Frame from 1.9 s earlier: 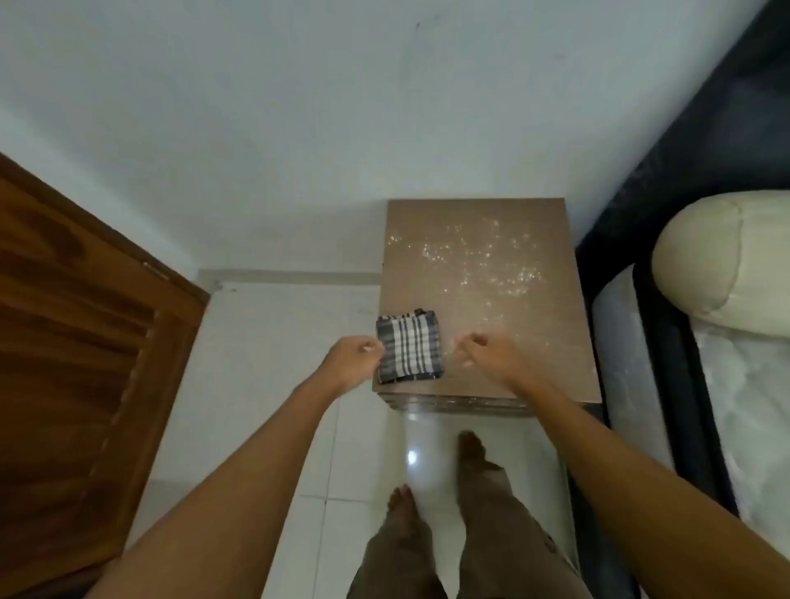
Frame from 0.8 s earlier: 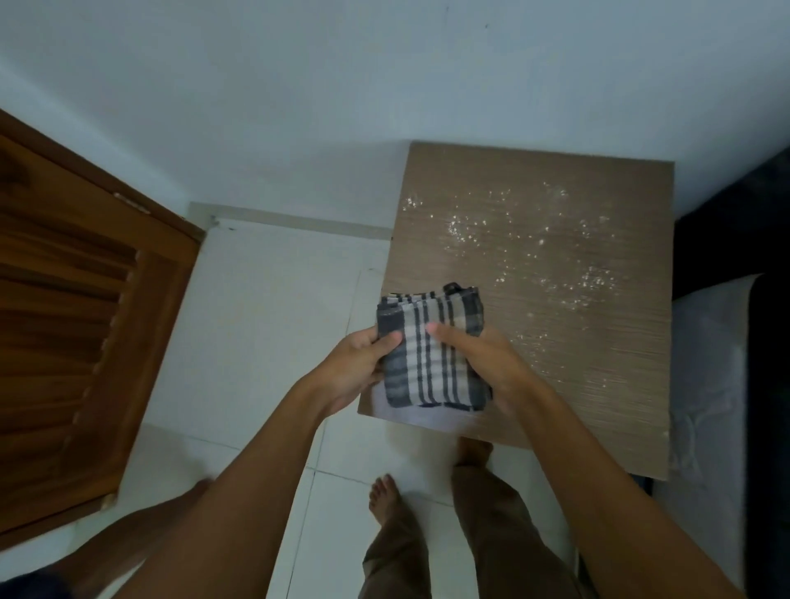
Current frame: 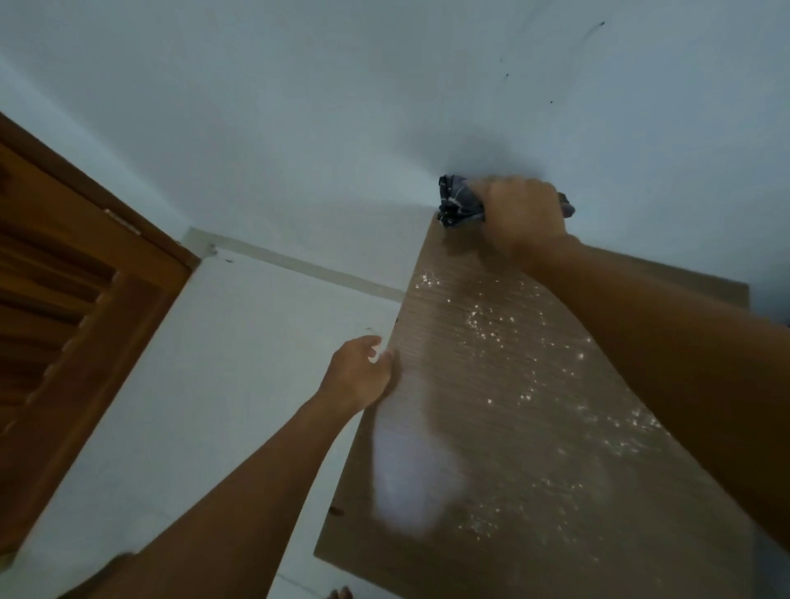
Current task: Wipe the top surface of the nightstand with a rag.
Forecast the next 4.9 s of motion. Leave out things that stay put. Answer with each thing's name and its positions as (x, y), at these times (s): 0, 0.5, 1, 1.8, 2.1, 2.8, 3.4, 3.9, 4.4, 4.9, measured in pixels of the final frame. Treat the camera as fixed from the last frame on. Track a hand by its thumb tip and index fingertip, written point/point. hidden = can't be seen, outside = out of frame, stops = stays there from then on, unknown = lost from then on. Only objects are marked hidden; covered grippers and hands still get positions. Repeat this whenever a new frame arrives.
black and white plaid rag: (475, 201) (474, 241) (450, 295) (426, 485) (594, 356) (564, 260) (527, 400) (542, 482) (717, 250) (631, 277)
left hand: (394, 348)/(380, 338) (376, 375)/(383, 375) (376, 376)/(387, 377) (377, 377)/(383, 360) (445, 365)/(440, 321) (457, 364)/(449, 309) (460, 366)/(455, 313) (470, 404)/(465, 340) (534, 373)/(530, 310) (539, 370)/(536, 307)
right hand: (491, 200)/(476, 192) (443, 260)/(464, 217) (426, 324)/(420, 285) (423, 506)/(407, 495) (571, 347)/(552, 341) (530, 282)/(537, 238) (494, 442)/(490, 380) (533, 492)/(517, 491) (706, 248)/(706, 267) (605, 299)/(611, 250)

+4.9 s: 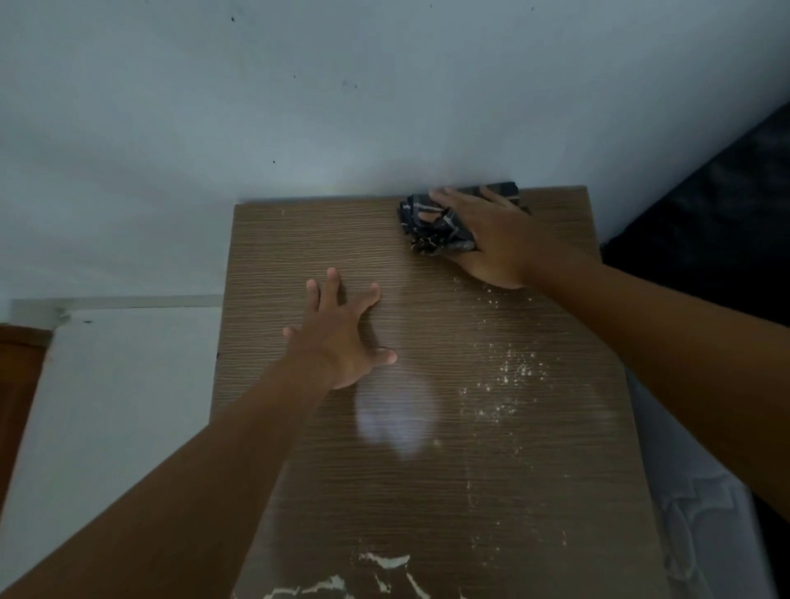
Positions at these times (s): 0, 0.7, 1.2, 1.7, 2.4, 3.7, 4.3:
black and white plaid rag: (457, 216) (479, 420) (503, 510) (532, 172) (532, 282) outside outside
left hand: (396, 353)/(378, 281) (401, 374)/(376, 297) (407, 408)/(386, 322) (418, 389)/(399, 297) (417, 390)/(397, 295) (397, 460)/(375, 364) (398, 459)/(376, 362)
right hand: (440, 249)/(431, 191) (446, 472)/(435, 402) (497, 535)/(495, 548) (553, 188)/(553, 186) (502, 316)/(495, 263) outside (517, 589)/(590, 560)

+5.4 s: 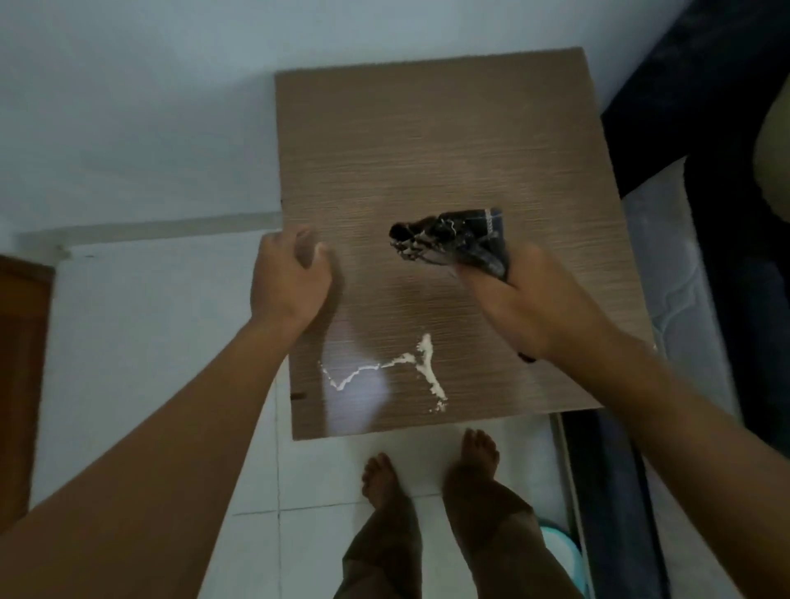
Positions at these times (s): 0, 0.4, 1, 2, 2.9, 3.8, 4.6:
black and white plaid rag: (454, 240) (355, 183) (299, 288) (424, 348) (413, 277) (451, 496) (419, 289)
left hand: (324, 240)/(308, 224) (292, 327)/(294, 330) (235, 341)/(278, 340) (360, 327)/(301, 286) (364, 324)/(305, 281) (385, 363)/(317, 303) (383, 363)/(320, 301)
right hand: (454, 262)/(474, 293) (360, 200)/(366, 183) (300, 335)/(265, 305) (436, 359)/(453, 369) (401, 319)/(380, 277) (461, 493)/(461, 501) (430, 305)/(422, 284)

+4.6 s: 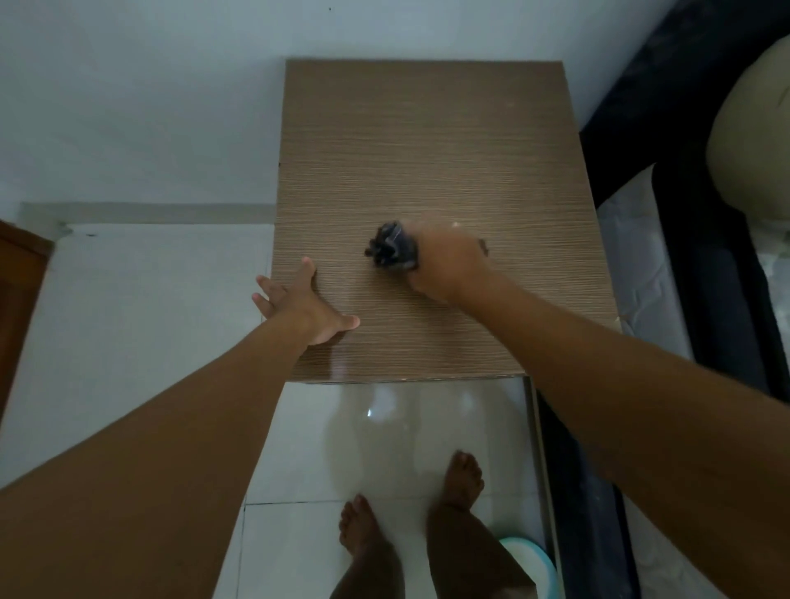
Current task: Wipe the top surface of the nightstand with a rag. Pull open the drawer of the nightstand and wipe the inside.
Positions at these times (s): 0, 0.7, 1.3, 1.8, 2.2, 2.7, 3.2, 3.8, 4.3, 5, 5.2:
black and white plaid rag: (397, 247) (484, 280) (429, 435) (579, 425) (584, 419) (585, 433) (611, 420) (588, 430) (546, 408) (387, 412) (330, 417)
brown wood-grain drawer: hidden hidden (428, 380) (428, 380) (428, 380) (428, 380) (432, 377) (437, 405) (428, 425) (442, 439) (442, 439)
left hand: (359, 317)/(304, 256) (360, 319)/(307, 257) (371, 337)/(316, 278) (379, 347)/(322, 289) (381, 344)/(326, 294) (382, 365)/(331, 327) (316, 377)/(291, 364) (298, 391)/(286, 382) (296, 396)/(286, 389) (275, 404)/(287, 395) (262, 410)/(291, 410)
right hand: (407, 262)/(400, 243) (492, 302)/(487, 283) (438, 454)/(434, 433) (564, 434)/(566, 433) (564, 424)/(575, 420) (569, 436)/(573, 438) (606, 430)/(609, 427) (589, 438)/(594, 433) (544, 419)/(544, 411) (374, 423)/(375, 408) (317, 428)/(315, 413)

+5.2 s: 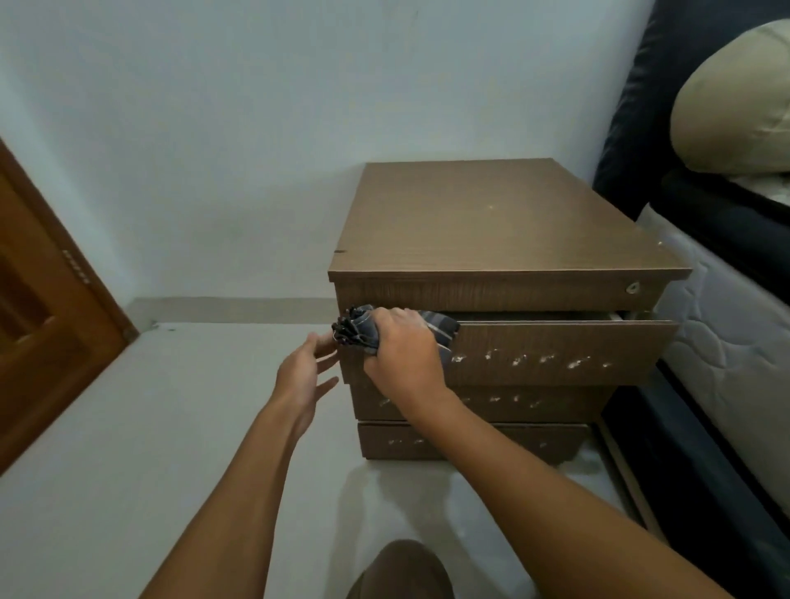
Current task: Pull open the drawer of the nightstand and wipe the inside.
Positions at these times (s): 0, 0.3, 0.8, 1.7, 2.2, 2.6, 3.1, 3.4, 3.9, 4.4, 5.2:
black and white plaid rag: (383, 329) (319, 323) (317, 309) (644, 391) (665, 347) (611, 344) (480, 346) (397, 350) (328, 382) (360, 359) (531, 423)
brown wood-grain drawer: (506, 353) (506, 353) (506, 353) (495, 343) (488, 339) stops
left hand: (313, 334)/(342, 335) (292, 347)/(327, 343) (278, 350)/(318, 341) (352, 311)/(345, 320) (349, 308)/(337, 315) (349, 309)/(334, 313) (351, 312)/(341, 314) (351, 311)/(348, 320) (348, 307)/(340, 315) (349, 308)/(340, 316) (355, 370)/(354, 371)
right hand: (367, 344)/(368, 321) (316, 337)/(315, 326) (312, 297)/(311, 298) (632, 386)/(633, 383) (649, 343)/(656, 350) (581, 335)/(603, 345) (449, 352)/(498, 334) (370, 368)/(412, 331) (325, 400)/(321, 388) (347, 351)/(344, 353) (527, 406)/(524, 396)

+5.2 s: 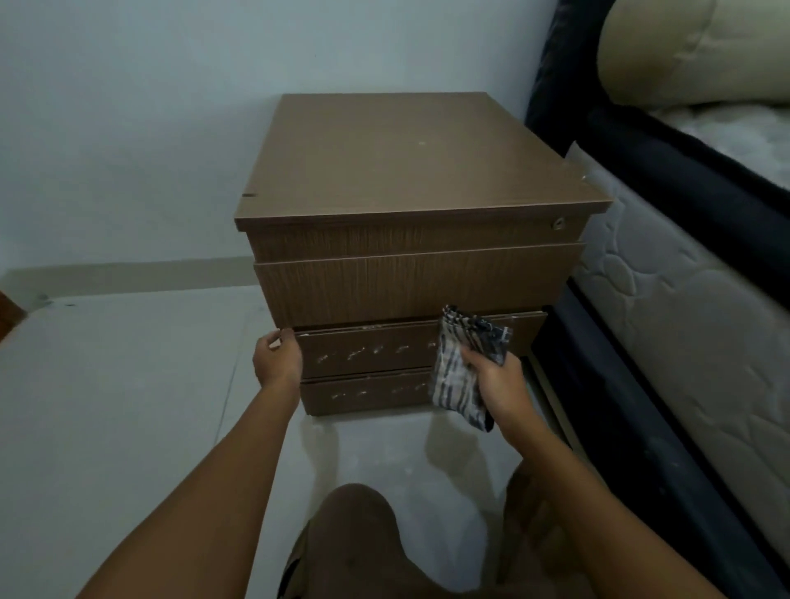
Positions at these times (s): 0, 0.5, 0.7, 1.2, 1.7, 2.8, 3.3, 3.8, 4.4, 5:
black and white plaid rag: (467, 364) (543, 354) (578, 334) (526, 325) (522, 335) (303, 360) (206, 358) (291, 364) (343, 365) (485, 385)
brown wood-grain drawer: (413, 346) (411, 349) (419, 358) (419, 371) stops
left hand: (285, 330)/(286, 332) (289, 333)/(288, 339) (288, 340)/(283, 346) (286, 356)/(281, 358) (286, 356)/(282, 359) (244, 376)/(285, 368) (234, 399)/(261, 383) (236, 389)/(272, 373) (271, 365)/(277, 365) (287, 350)/(286, 353)
right hand: (463, 348)/(460, 339) (541, 342)/(540, 332) (574, 336)/(566, 341) (539, 349)/(532, 331) (519, 343)/(528, 353) (293, 372)/(290, 358) (200, 349)/(205, 366) (288, 385)/(287, 356) (341, 353)/(339, 344) (487, 369)/(488, 362)

